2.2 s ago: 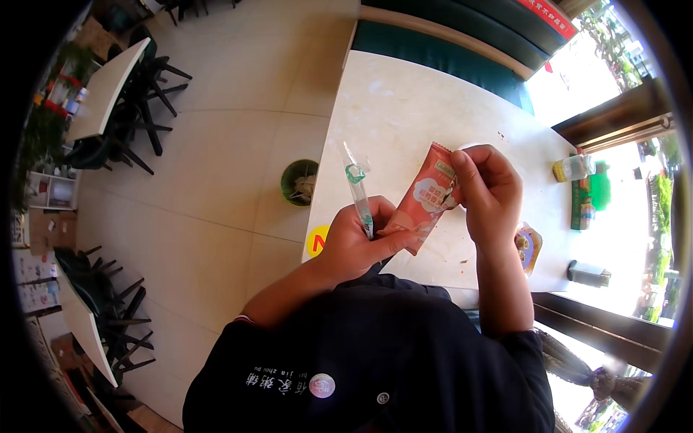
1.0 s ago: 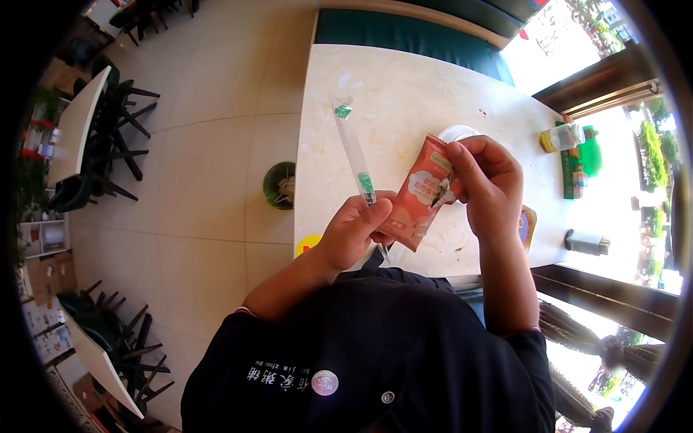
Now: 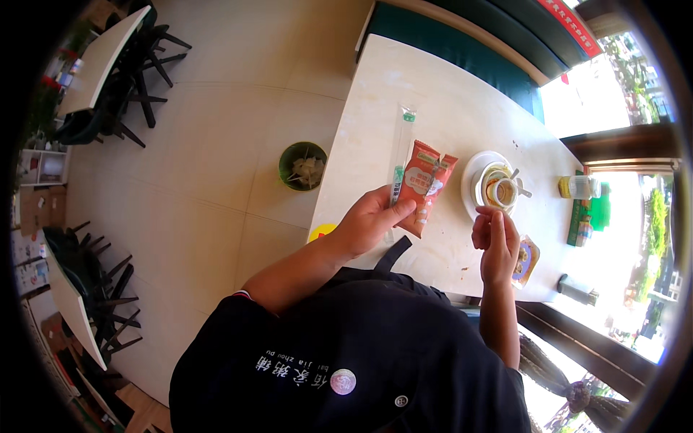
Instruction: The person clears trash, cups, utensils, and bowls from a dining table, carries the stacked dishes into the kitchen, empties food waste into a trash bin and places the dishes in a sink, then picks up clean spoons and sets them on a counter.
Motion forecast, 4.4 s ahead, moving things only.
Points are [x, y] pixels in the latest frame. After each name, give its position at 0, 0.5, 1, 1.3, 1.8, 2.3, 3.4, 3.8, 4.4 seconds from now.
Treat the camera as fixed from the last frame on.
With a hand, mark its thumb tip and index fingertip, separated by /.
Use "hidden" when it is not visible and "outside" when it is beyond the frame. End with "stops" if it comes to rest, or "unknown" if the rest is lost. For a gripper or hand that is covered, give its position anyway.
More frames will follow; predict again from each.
pink snack wrapper: [423, 186] [295, 172] [312, 160] [312, 160] [312, 160] hidden hidden hidden hidden
clear plastic straw wrapper: [402, 160] [282, 162] [290, 165] [301, 180] [300, 176] hidden hidden hidden hidden
white plate stacked with bowls and spoons: [491, 187] [491, 187] [491, 187] [491, 187] [491, 187] [491, 187] [502, 197] [499, 196] [495, 199]
left hand: [410, 202]/[424, 200] [292, 179]/[295, 181] [295, 178]/[294, 184] [305, 193]/[310, 199] [311, 188]/[300, 184] [272, 186]/[273, 184] [454, 192]/[452, 187] [454, 200]/[450, 189] [437, 211]/[434, 196]
right hand: [499, 214]/[479, 210] [471, 242]/[461, 245] [431, 253]/[427, 254] [435, 254]/[432, 255] [434, 262]/[432, 262] [421, 254]/[420, 252] [511, 287]/[514, 281] [510, 286]/[513, 276] [518, 281]/[521, 268]

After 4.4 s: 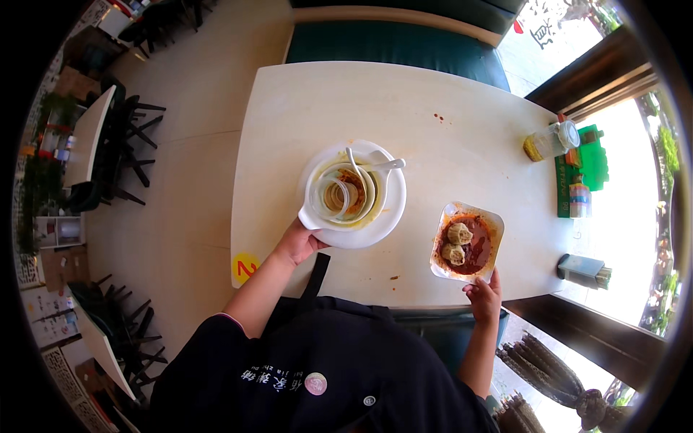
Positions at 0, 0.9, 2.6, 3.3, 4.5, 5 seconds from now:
white plate stacked with bowls and spoons: [352, 194] [116, 250] [149, 19] outside outside outside
square white dumpling dish: [467, 242] [195, 208] outside outside outside outside
clear plastic cup: [335, 197] [101, 257] [141, 15] outside outside outside
left hand: [322, 222]/[330, 205] [129, 276]/[133, 266] [146, 40]/[150, 38] outside outside outside
right hand: [478, 279]/[484, 261] [224, 236]/[230, 216] outside outside outside outside

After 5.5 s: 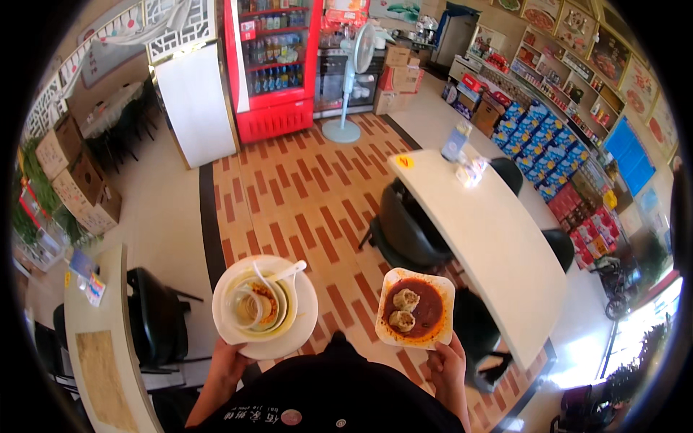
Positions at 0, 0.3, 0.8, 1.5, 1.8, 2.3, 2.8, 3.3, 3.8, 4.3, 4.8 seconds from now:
white plate stacked with bowls and spoons: [265, 306] [273, 225] [309, 126] [366, 87] [391, 77] [413, 71] [429, 67] [435, 62] [437, 56] [435, 53] [433, 49]
square white dumpling dish: [416, 309] [403, 200] [392, 131] [420, 96] [434, 88] [450, 82] [458, 75] [461, 69] [460, 64] [454, 58] [449, 52]
clear plastic cup: [247, 307] [255, 228] [302, 126] [363, 86] [389, 76] [410, 70] [427, 66] [433, 61] [435, 55] [433, 52] [431, 48]
left hand: [248, 338]/[247, 321] [258, 250]/[255, 242] [295, 130]/[294, 133] [357, 86]/[356, 89] [383, 75]/[382, 77] [406, 69]/[405, 71] [423, 64]/[422, 66] [432, 60]/[430, 62] [434, 55]/[433, 56] [434, 52]/[432, 53] [431, 48]/[430, 48]
right hand: [439, 345]/[441, 327] [430, 225]/[427, 213] [408, 142]/[409, 139] [429, 100]/[431, 100] [440, 90]/[442, 91] [456, 84]/[458, 85] [462, 76]/[463, 76] [465, 71]/[466, 71] [463, 66]/[464, 66] [458, 59]/[458, 59] [453, 53]/[452, 53]

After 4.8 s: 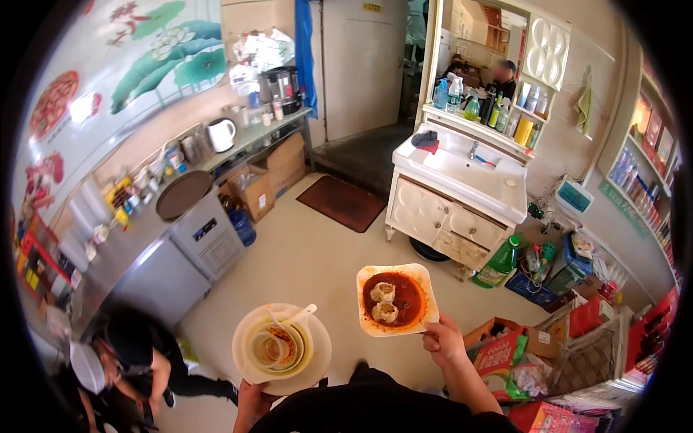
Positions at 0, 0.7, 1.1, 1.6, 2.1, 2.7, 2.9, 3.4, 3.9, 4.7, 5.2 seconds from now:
white plate stacked with bowls and spoons: [281, 347] [293, 181] [316, 138] [338, 111] [361, 87] [392, 80] [405, 78] [436, 80] [468, 90] [525, 119] [555, 140]
square white dumpling dish: [396, 300] [358, 155] [368, 127] [384, 103] [398, 87] [422, 83] [433, 84] [462, 87] [490, 98] [535, 127] [566, 150]
clear plastic cup: [269, 349] [286, 181] [311, 136] [331, 110] [358, 86] [389, 78] [402, 77] [434, 78] [466, 87] [524, 116] [554, 138]
left hand: [268, 381]/[264, 362] [279, 193]/[279, 189] [303, 144]/[303, 143] [327, 113]/[327, 113] [350, 86]/[349, 87] [383, 76]/[384, 78] [397, 75]/[397, 77] [429, 75]/[430, 78] [460, 84]/[462, 87] [519, 111]/[520, 114] [549, 131]/[550, 134]
right hand: [429, 326]/[424, 312] [375, 167]/[374, 162] [379, 134]/[379, 132] [391, 106]/[393, 106] [402, 89]/[404, 91] [424, 84]/[427, 86] [434, 85]/[437, 87] [459, 87]/[463, 90] [486, 97]/[489, 100] [529, 122]/[532, 126] [560, 145]/[562, 149]

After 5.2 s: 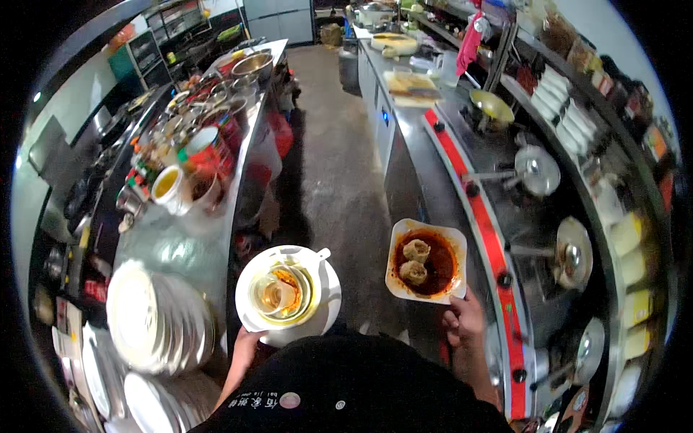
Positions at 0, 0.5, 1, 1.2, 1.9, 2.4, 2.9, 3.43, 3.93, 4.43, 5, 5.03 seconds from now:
white plate stacked with bowls and spoons: [288, 294] [305, 156] [301, 92] [305, 70] [312, 43] [305, 32] [287, 32] [268, 36] [273, 39] [282, 33] [268, 30] [267, 29]
square white dumpling dish: [426, 262] [396, 123] [370, 65] [367, 56] [357, 33] [343, 25] [308, 20] [258, 30] [241, 50] [244, 54] [240, 40] [241, 40]
clear plastic cup: [273, 296] [292, 155] [296, 92] [303, 70] [311, 42] [305, 31] [286, 32] [268, 36] [277, 36] [284, 31] [270, 29] [268, 29]
left hand: [264, 332]/[261, 317] [283, 174]/[279, 170] [289, 97]/[287, 99] [296, 73]/[294, 77] [307, 45]/[306, 47] [303, 35]/[301, 36] [288, 34]/[286, 36] [274, 33]/[270, 38] [283, 32]/[282, 35] [291, 26]/[291, 29] [277, 25]/[274, 28] [275, 25]/[272, 28]
right hand: [452, 300]/[452, 284] [418, 148]/[418, 143] [387, 76]/[388, 75] [382, 64]/[383, 65] [367, 36]/[368, 36] [353, 25]/[353, 26] [317, 19]/[316, 19] [264, 27]/[261, 29] [241, 51]/[239, 53] [244, 57]/[244, 59] [246, 42]/[245, 43] [247, 42]/[246, 43]

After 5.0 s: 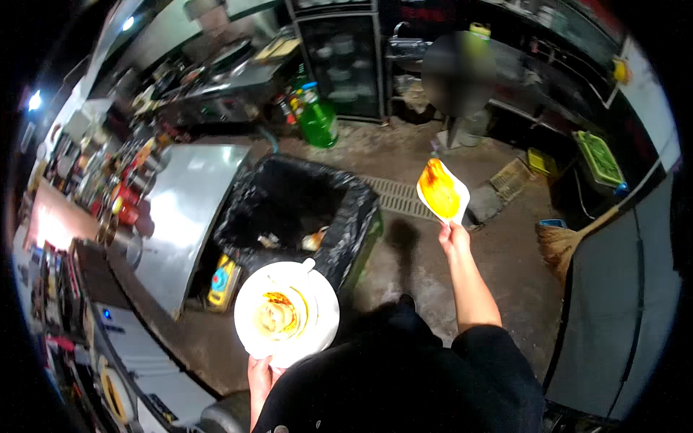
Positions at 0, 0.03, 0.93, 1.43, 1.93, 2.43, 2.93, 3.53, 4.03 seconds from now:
white plate stacked with bowls and spoons: [286, 313] [293, 307] [449, 103] [457, 73] [459, 66] [464, 64] [489, 64] [497, 68] [504, 89]
square white dumpling dish: [442, 192] [455, 197] [549, 183] [530, 110] [518, 100] [511, 83] stops
clear plastic cup: [274, 318] [282, 311] [447, 99] [452, 70] [451, 62] [459, 61] [487, 62] [511, 47] [545, 75]
left hand: [272, 354]/[267, 336] [278, 347]/[273, 329] [432, 109]/[430, 107] [445, 74]/[442, 75] [453, 68]/[450, 68] [461, 64]/[456, 65] [483, 65]/[479, 65] [491, 67]/[489, 69] [496, 87]/[493, 87]
right hand: [449, 220]/[444, 218] [460, 225]/[456, 222] [552, 195]/[550, 194] [538, 116]/[538, 117] [522, 100]/[520, 100] [512, 80]/[513, 81] [502, 54]/[498, 49] [515, 53]/[516, 51] [548, 79]/[549, 77]

